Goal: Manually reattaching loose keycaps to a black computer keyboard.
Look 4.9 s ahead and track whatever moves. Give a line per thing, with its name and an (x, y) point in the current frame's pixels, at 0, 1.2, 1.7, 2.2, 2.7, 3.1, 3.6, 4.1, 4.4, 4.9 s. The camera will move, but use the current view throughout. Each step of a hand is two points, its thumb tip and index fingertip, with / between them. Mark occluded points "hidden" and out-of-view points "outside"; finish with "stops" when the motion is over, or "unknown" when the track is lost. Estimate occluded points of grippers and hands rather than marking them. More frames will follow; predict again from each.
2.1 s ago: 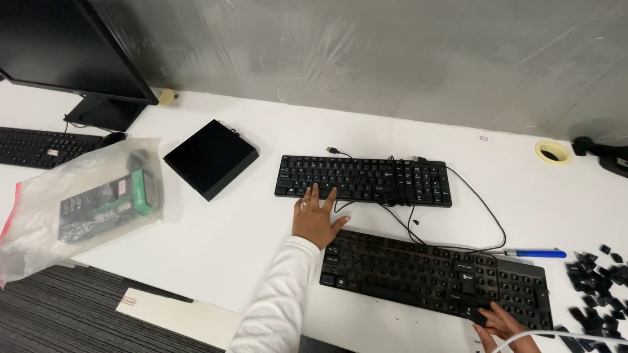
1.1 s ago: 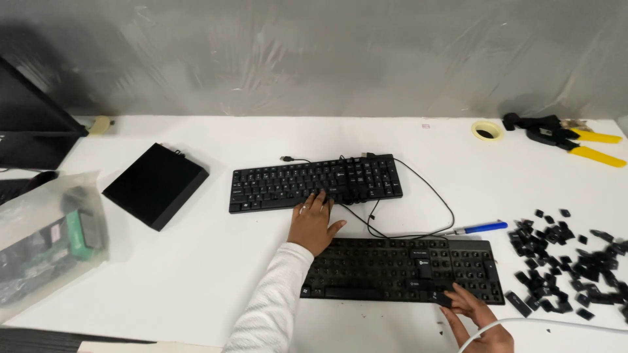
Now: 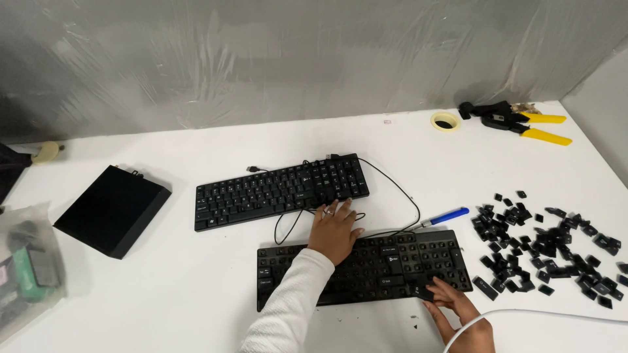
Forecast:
black keycap: (425, 293) (454, 286) (450, 287) (444, 286) (467, 281) (443, 284) (442, 289) (443, 289) (445, 287) (452, 280)
left hand: (360, 229)/(354, 210) (337, 327)/(332, 306) (283, 309)/(259, 292) (286, 307)/(262, 290) stops
right hand: (429, 305)/(436, 277) (463, 296)/(465, 286) (460, 299)/(460, 289) (456, 299)/(455, 289) (473, 289)/(478, 277) (454, 296)/(451, 286) (457, 302)/(449, 289) (454, 301)/(450, 289) (454, 298)/(451, 288) (463, 293)/(462, 283)

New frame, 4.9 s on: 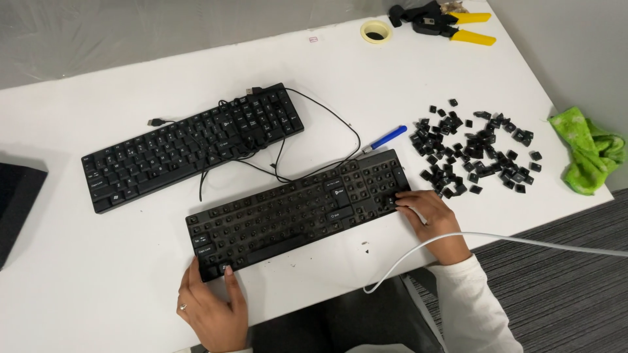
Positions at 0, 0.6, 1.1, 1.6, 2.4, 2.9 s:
right hand: (400, 211)/(399, 202) (400, 221)/(387, 210) (397, 209)/(395, 200) (398, 210)/(396, 201) (398, 217)/(398, 214) (395, 218)/(390, 206)

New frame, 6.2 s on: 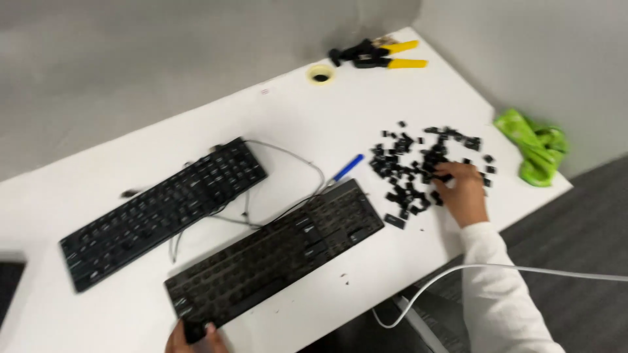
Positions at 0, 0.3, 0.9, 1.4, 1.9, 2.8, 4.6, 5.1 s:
black keycap: (439, 176) (380, 222) (295, 311) (306, 305) (346, 225) (350, 226) (353, 233) (353, 233)
left hand: (206, 324)/(178, 323) (229, 333)/(203, 323) (288, 322)/(287, 307) (301, 315)/(297, 296) (178, 336)/(165, 326) (189, 330)/(177, 320) unknown
right hand: (436, 182)/(440, 169) (384, 234)/(380, 224) (300, 325)/(297, 303) (309, 307)/(300, 293) (349, 231)/(342, 221) (350, 230)/(349, 225) (456, 192)/(459, 183) (434, 206)/(435, 197)

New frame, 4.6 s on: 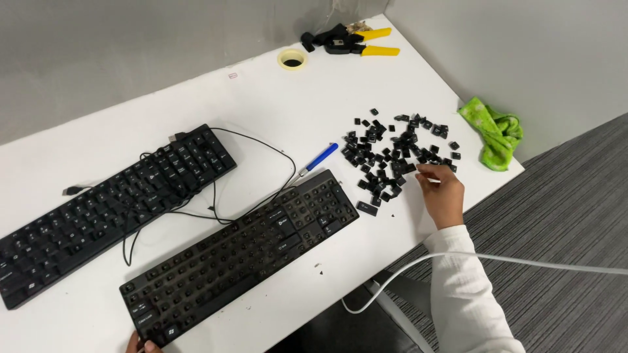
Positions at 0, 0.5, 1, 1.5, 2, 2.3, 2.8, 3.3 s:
black keycap: hidden (398, 185) (376, 189) (373, 188) (331, 218) (348, 201) (337, 212) (338, 212)
right hand: (417, 176)/(419, 168) (398, 191)/(399, 182) (373, 195)/(373, 180) (370, 195)/(375, 181) (330, 227)/(331, 206) (348, 207)/(350, 187) (343, 219)/(337, 210) (346, 223)/(339, 215)

